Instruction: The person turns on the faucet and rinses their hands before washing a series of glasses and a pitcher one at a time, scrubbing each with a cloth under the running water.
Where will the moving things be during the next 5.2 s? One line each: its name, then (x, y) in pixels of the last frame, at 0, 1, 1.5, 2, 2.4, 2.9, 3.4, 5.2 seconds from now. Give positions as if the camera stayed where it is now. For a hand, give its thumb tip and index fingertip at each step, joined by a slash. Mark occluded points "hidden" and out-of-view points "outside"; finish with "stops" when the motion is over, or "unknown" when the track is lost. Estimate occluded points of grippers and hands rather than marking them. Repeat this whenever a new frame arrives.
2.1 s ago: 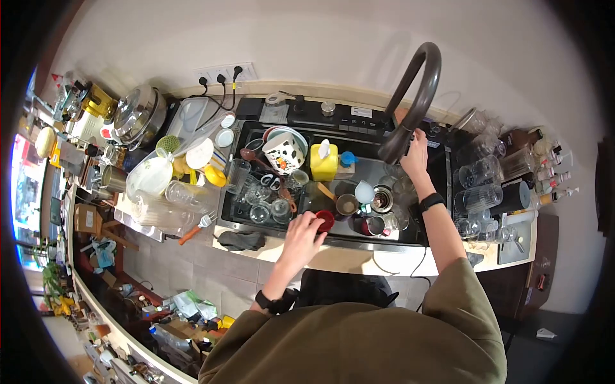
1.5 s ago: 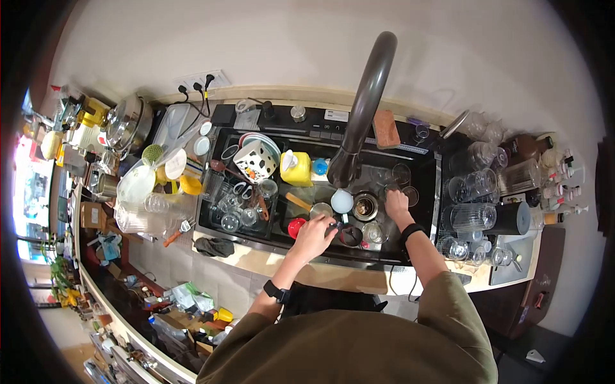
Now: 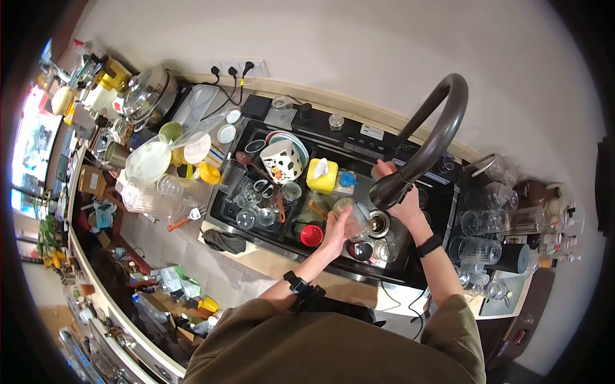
orange and gray sponge: hidden hidden hidden hidden (402, 230) (388, 236) (385, 237) (391, 241)
tall clear glass: (352, 218) (359, 212) (359, 215) (355, 210) (367, 202) (381, 226) (380, 228) (390, 235)
left hand: (348, 207)/(346, 209) (344, 200)/(360, 203) (344, 201)/(359, 205) (355, 201)/(347, 202) (379, 208)/(362, 190) (376, 207)/(380, 213) (384, 212)/(385, 215) (400, 223)/(391, 214)
right hand: (383, 189)/(384, 164) (370, 186)/(369, 159) (359, 186)/(368, 158) (378, 192)/(379, 171) (402, 246)/(408, 234) (383, 257)/(388, 242) (384, 267)/(384, 253) (378, 248)/(385, 227)

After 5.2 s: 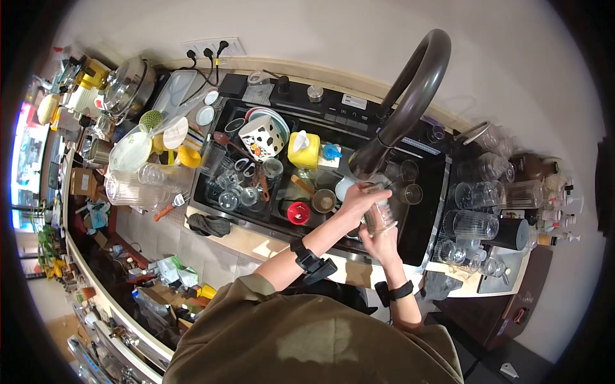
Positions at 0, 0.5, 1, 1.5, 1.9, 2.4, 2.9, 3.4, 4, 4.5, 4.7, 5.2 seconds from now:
left hand: (388, 196)/(379, 187) (379, 199)/(381, 191) (372, 211)/(388, 192) (386, 195)/(375, 187) (374, 203)/(385, 194) (383, 193)/(372, 186) (377, 199)/(379, 190) (365, 179)/(367, 184) (370, 187)/(371, 189) (374, 187)/(374, 188) (376, 190)/(375, 186) (370, 197)/(379, 187)
right hand: (365, 223)/(371, 201) (367, 237)/(368, 222) (379, 234)/(367, 222) (358, 228)/(366, 208) (372, 237)/(367, 223) (360, 228)/(366, 205) (363, 239)/(366, 217) (371, 239)/(374, 226) (358, 234)/(360, 201) (373, 226)/(370, 215) (371, 224)/(367, 216) (373, 227)/(364, 223)

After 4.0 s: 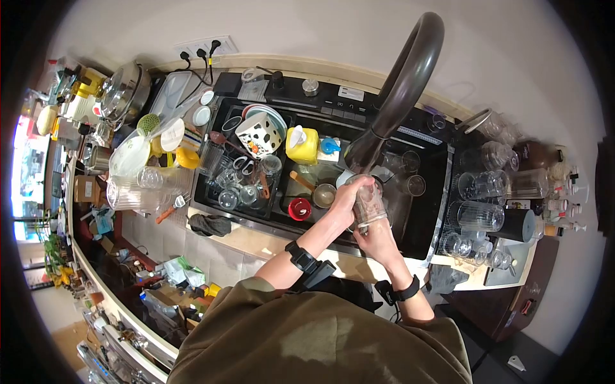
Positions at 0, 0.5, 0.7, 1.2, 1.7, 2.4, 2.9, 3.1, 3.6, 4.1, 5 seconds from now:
tall clear glass: (367, 203) (371, 201) (370, 203) (368, 207) (367, 205) (370, 203) (371, 200) (371, 200) (373, 198) (375, 198) (380, 195)
left hand: (369, 180)/(371, 182) (373, 180)/(374, 181) (375, 184)/(374, 179) (369, 191)/(378, 180) (375, 189)/(373, 185) (378, 184)/(366, 180) (376, 183)/(372, 179) (375, 180)/(364, 178) (382, 182)/(375, 176) (384, 178)/(373, 175) (399, 196)/(386, 180)
right hand: (359, 230)/(360, 195) (374, 220)/(371, 209) (372, 218)/(368, 210) (374, 221)/(365, 217) (360, 223)/(358, 214) (365, 219)/(364, 196) (366, 214)/(368, 191) (366, 217)/(362, 193) (366, 213)/(363, 202) (369, 216)/(367, 192) (369, 216)/(375, 199)

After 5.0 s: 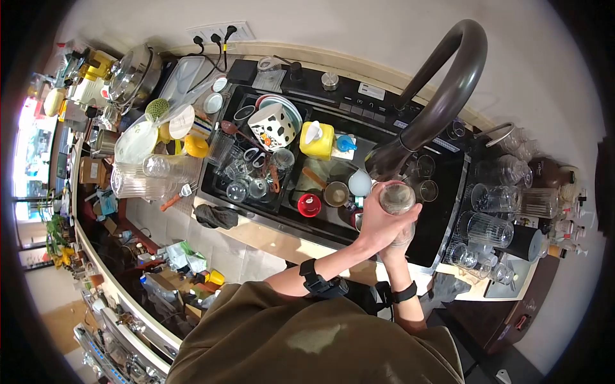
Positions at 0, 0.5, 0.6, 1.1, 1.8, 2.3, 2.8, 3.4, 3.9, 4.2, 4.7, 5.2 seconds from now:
orange and gray sponge: hidden hidden hidden (397, 238) (395, 217) (394, 216) (393, 225) (400, 202) (396, 200) (400, 202) (395, 200) (409, 199)
tall clear glass: (397, 204) (400, 198) (405, 203) (401, 205) (392, 202) (390, 203) (382, 206) (379, 204) (379, 201) (375, 212) (377, 209) (381, 194)
left hand: (416, 206)/(404, 188) (420, 208)/(405, 182) (423, 210)/(409, 182) (419, 200)/(411, 184) (403, 192)/(398, 189) (396, 187)/(393, 185) (369, 177)/(364, 173) (390, 220)/(392, 199) (377, 225)/(374, 205) (389, 224)/(387, 217) (391, 218)/(390, 213) (384, 179)/(381, 178)
right hand: (382, 222)/(390, 205) (389, 235)/(390, 224) (389, 235)/(393, 224) (390, 241)/(399, 225) (401, 225)/(393, 207) (390, 215)/(387, 203) (417, 219)/(391, 214) (410, 196)/(398, 199) (396, 192)/(393, 199) (397, 195)/(390, 198) (395, 191)/(389, 197) (405, 213)/(412, 203)

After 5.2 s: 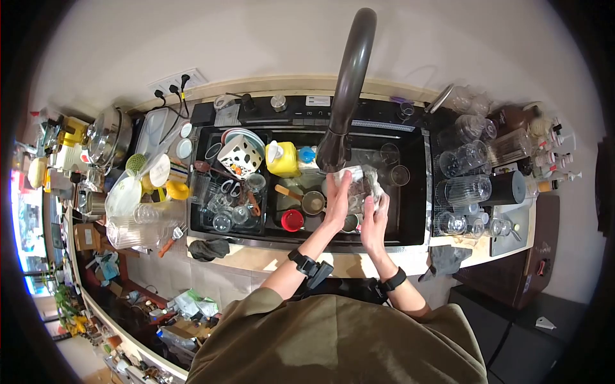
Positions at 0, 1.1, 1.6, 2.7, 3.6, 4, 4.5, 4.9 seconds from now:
orange and gray sponge: (373, 184) (357, 180) (367, 198) (365, 172) (380, 188) (386, 194) (387, 216) (393, 198)
tall clear glass: (353, 190) (353, 190) (354, 201) (356, 180) (333, 153) stops
clear glass tumbler: hidden hidden hidden (368, 215) (368, 215) (368, 215) (368, 215) (359, 196)
left hand: (344, 173)/(344, 174) (331, 187)/(342, 185) (341, 192)/(344, 198) (354, 188)/(350, 181) (302, 216)/(297, 213) (330, 217)/(325, 214) (332, 224)/(326, 221) (348, 201)/(348, 209)
right hand: (372, 197)/(378, 187) (347, 211)/(343, 191) (372, 184)/(357, 181) (366, 184)/(361, 175) (346, 165)/(343, 159) (377, 201)/(383, 194) (380, 214)/(388, 209) (387, 199)/(392, 198)

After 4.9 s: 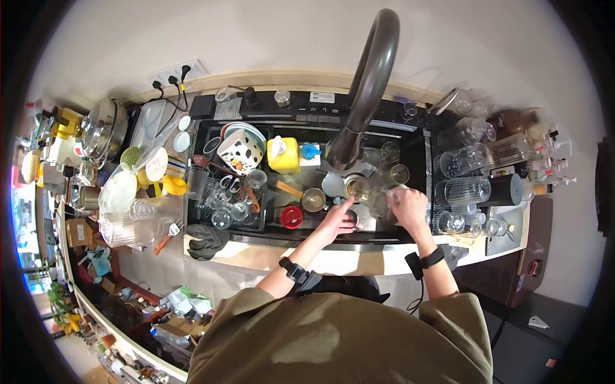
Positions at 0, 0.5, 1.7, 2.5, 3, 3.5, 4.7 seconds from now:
orange and gray sponge: (395, 197) (408, 215) (378, 222) (353, 209) (352, 211) (359, 208) (366, 214)
clear glass tumbler: (359, 194) (352, 176) (327, 190) (347, 193) (347, 194) (355, 191) (358, 199)
left hand: (350, 199)/(350, 207) (370, 189)/(350, 164) (356, 201)/(319, 180) (348, 186)/(340, 182) (346, 188)/(348, 182) (361, 182)/(353, 170) (361, 187)/(362, 176)
right hand: (389, 198)/(394, 197) (400, 210)/(405, 208) (377, 222)/(382, 215) (370, 195)/(345, 191) (376, 193)/(347, 189) (337, 231)/(337, 197) (377, 219)/(358, 202)

